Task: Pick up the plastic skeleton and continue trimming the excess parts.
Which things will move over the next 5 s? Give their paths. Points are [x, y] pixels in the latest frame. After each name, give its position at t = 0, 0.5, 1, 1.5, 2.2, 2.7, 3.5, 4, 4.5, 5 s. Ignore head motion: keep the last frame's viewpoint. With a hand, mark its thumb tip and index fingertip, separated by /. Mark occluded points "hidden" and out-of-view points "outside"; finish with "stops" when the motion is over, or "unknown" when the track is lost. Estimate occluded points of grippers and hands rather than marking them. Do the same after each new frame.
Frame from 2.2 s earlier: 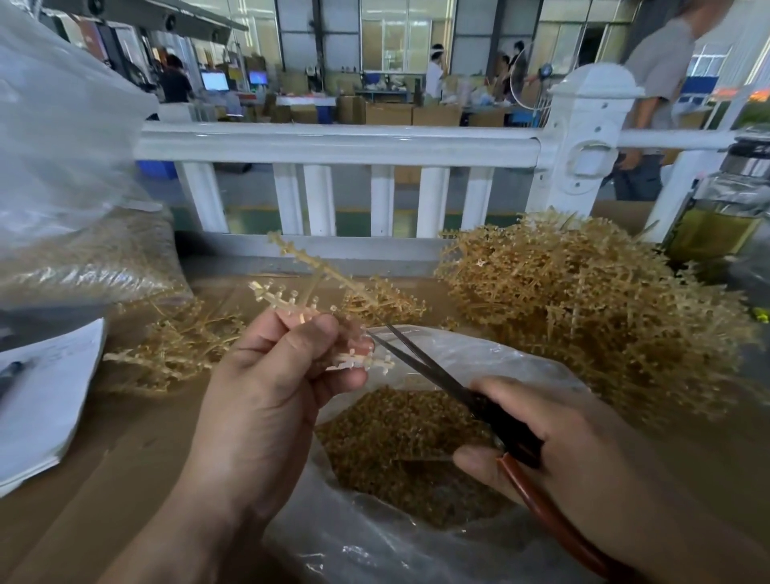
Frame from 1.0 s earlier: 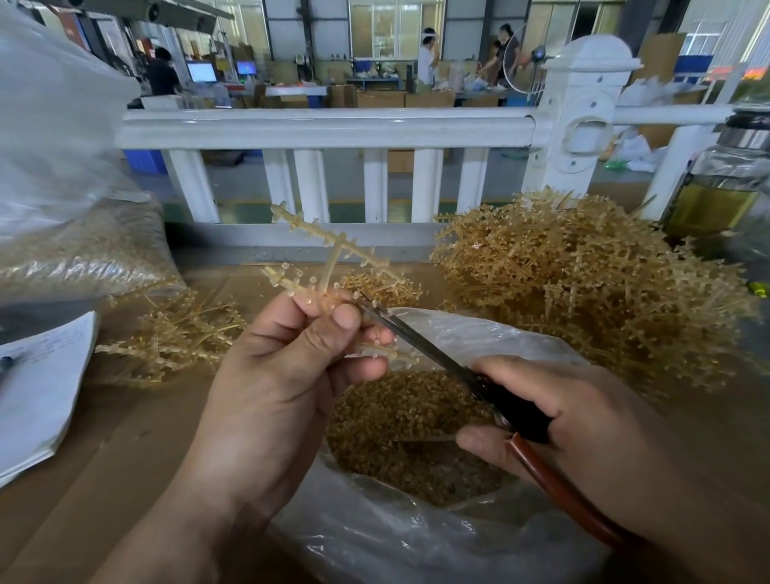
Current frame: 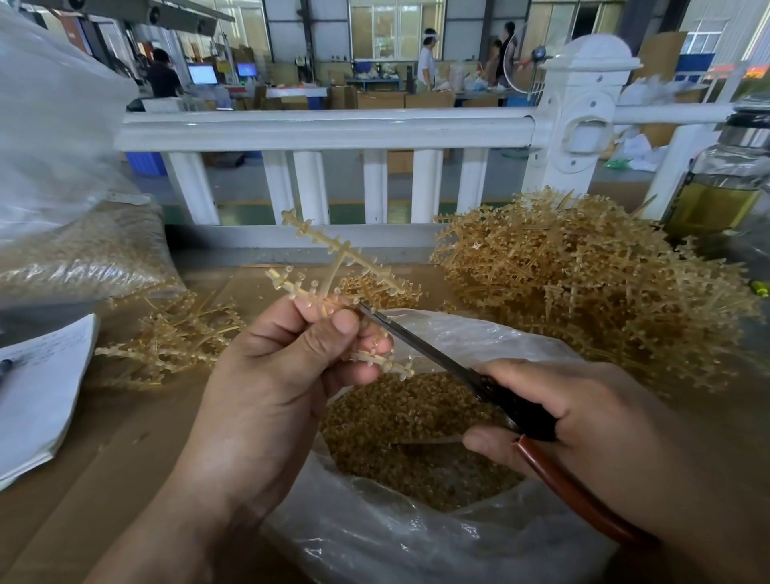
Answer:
translucent amber branched plastic skeleton: [339, 299] [337, 300] [335, 299] [337, 300] [339, 299] [353, 304] stops
left hand: [350, 323]/[354, 324] [344, 323]/[349, 327] [346, 322]/[349, 321] [347, 327]/[353, 323] [350, 320]/[348, 324] [366, 327]/[363, 328] [352, 326]/[350, 337] [361, 323]/[350, 335] [364, 322]/[355, 333] [357, 325]/[352, 338]
right hand: [472, 441]/[482, 401] [471, 436]/[478, 399] [471, 435]/[482, 401] [469, 438]/[488, 407] [470, 442]/[480, 397] [471, 437]/[483, 404] [466, 437]/[477, 397] [457, 436]/[467, 397] [460, 432]/[462, 394] [465, 430]/[471, 407]

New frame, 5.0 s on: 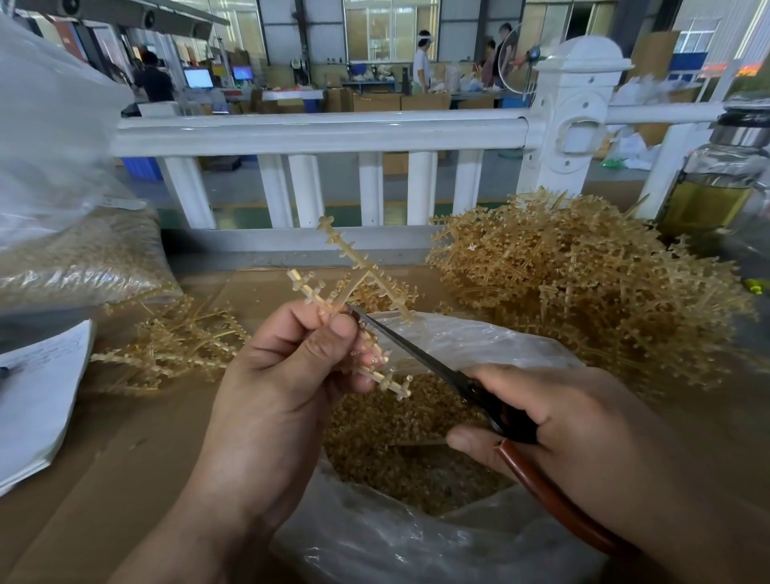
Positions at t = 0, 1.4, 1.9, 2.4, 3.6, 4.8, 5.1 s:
translucent amber branched plastic skeleton: [349, 309] [353, 314] [352, 316] [351, 315] [357, 328] [364, 340] [368, 339]
left hand: [351, 329]/[347, 342] [338, 324]/[338, 328] [335, 326]/[329, 327] [344, 322]/[334, 324] [349, 330]/[347, 340] [328, 317]/[341, 335] [335, 320]/[353, 337]
right hand: [459, 432]/[467, 409] [442, 439]/[461, 408] [440, 435]/[462, 405] stops

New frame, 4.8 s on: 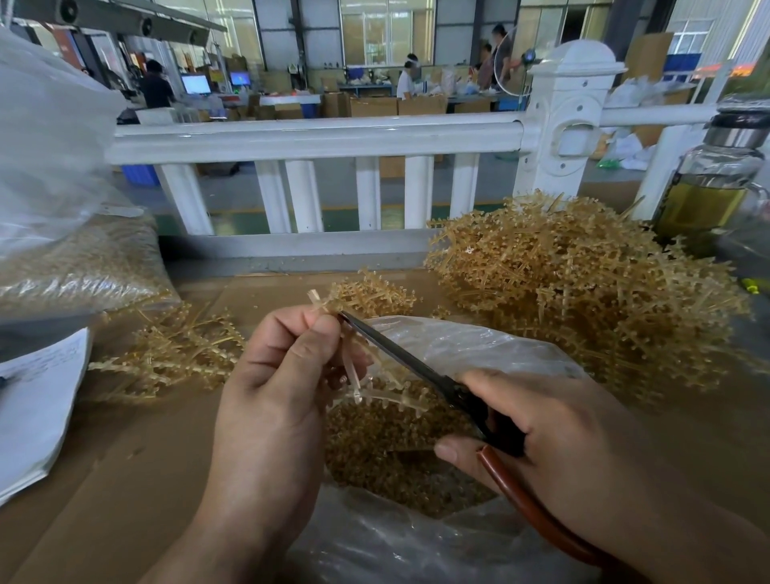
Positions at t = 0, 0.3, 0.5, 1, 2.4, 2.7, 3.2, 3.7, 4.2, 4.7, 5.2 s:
translucent amber branched plastic skeleton: [360, 347] [364, 346] [364, 345] [359, 342] [362, 343] [367, 341] [375, 345] [376, 346] [383, 354] [413, 364] [440, 354]
scissors with red-brown handles: [476, 409] [475, 408] [479, 407] [476, 412] [475, 413] [473, 416] [476, 418] [476, 419] [497, 378] [498, 372] [532, 352]
left hand: [324, 324]/[337, 342] [331, 327]/[349, 344] [340, 320]/[350, 342] [339, 329]/[347, 340] [339, 333]/[349, 350] [350, 324]/[358, 347] [355, 339]/[365, 355] [356, 334]/[371, 354] [359, 340]/[365, 353] [393, 340]/[409, 360] [455, 407]/[449, 396]
right hand: [438, 442]/[466, 416] [434, 440]/[462, 415] [439, 442]/[466, 412] [434, 445]/[457, 413] [433, 441]/[467, 427] [427, 451]/[454, 420] [430, 446]/[456, 422] [433, 446]/[456, 427] [452, 391]/[452, 370] [446, 413]/[452, 354] [468, 389]/[484, 332]

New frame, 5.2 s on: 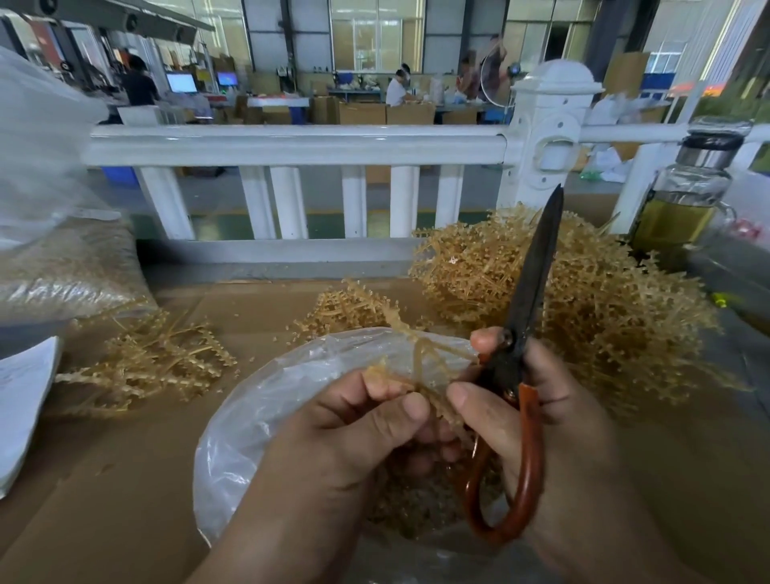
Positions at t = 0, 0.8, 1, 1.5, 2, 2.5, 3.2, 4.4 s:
translucent amber branched plastic skeleton: [421, 370] [393, 359] [325, 325] [266, 301] [270, 298] [285, 298] [293, 300] [298, 300]
scissors with red-brown handles: [511, 368] [477, 387] [469, 401] [436, 443] [433, 435] [440, 435] [442, 434] [447, 438]
left hand: [435, 424]/[429, 412] [383, 378]/[379, 388] [327, 346]/[335, 362] [257, 313]/[263, 329] [267, 322]/[271, 336] [280, 326]/[281, 340] [291, 330]/[290, 346] [292, 330]/[294, 349]
right hand: [449, 405]/[465, 348] [416, 416]/[433, 361] [431, 424]/[422, 362] [398, 488]/[418, 420] [393, 486]/[408, 417] [396, 475]/[421, 433] [397, 474]/[417, 420] [402, 468]/[430, 440]

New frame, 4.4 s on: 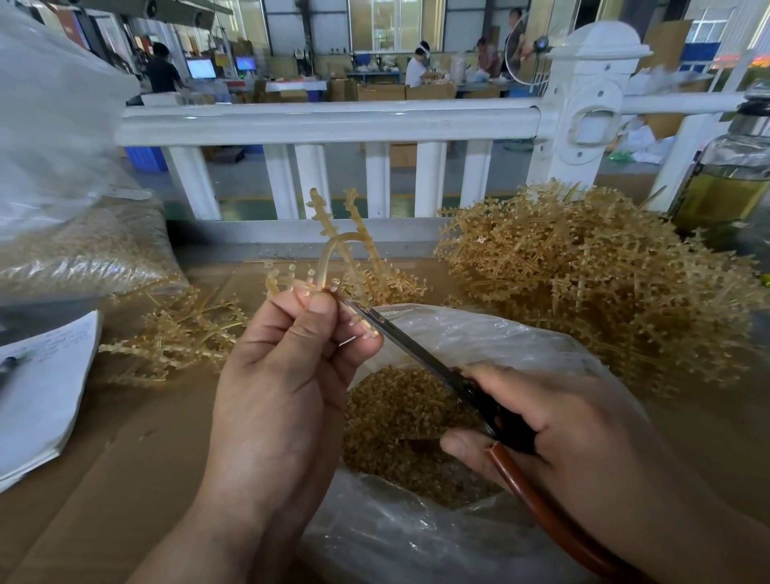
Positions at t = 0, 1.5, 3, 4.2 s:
translucent amber branched plastic skeleton: [336, 269] [340, 273] [346, 275] [360, 284]
left hand: [328, 300]/[332, 317] [332, 300]/[336, 318] [337, 305]/[346, 325] [350, 314]/[356, 335]

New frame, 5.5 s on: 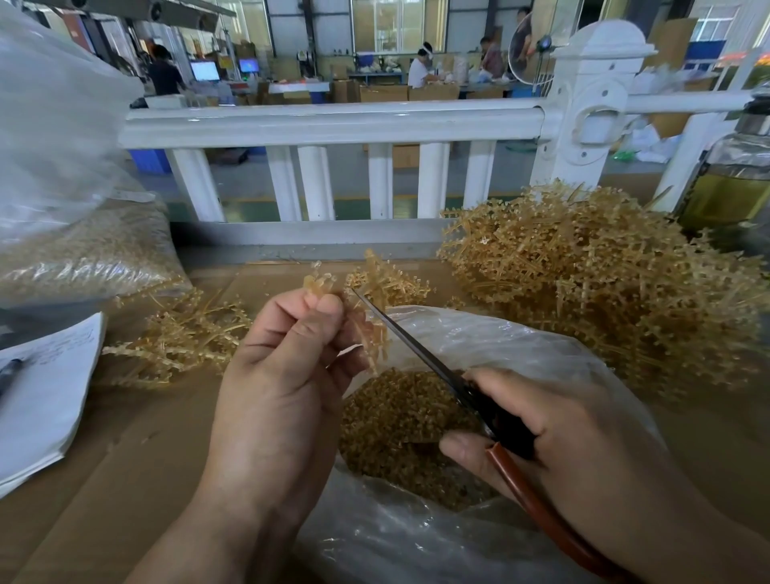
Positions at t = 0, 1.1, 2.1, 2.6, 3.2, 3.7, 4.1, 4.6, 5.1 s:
translucent amber branched plastic skeleton: [354, 308] [370, 326] [370, 327] [377, 326] [386, 325] [391, 344] [390, 342] [390, 340] [387, 335]
left hand: [335, 304]/[335, 322] [353, 309]/[361, 330] [359, 310]/[363, 334] [353, 313]/[362, 333] [368, 314]/[371, 339] [347, 315]/[363, 336] [354, 318]/[369, 335] [357, 316]/[374, 333] [352, 317]/[363, 333]
right hand: [443, 438]/[466, 410] [445, 432]/[476, 413] [456, 431]/[481, 426] [452, 433]/[482, 419] [454, 436]/[470, 410] [449, 433]/[466, 407] [452, 432]/[468, 412] [461, 428]/[482, 420] [457, 439]/[482, 420]

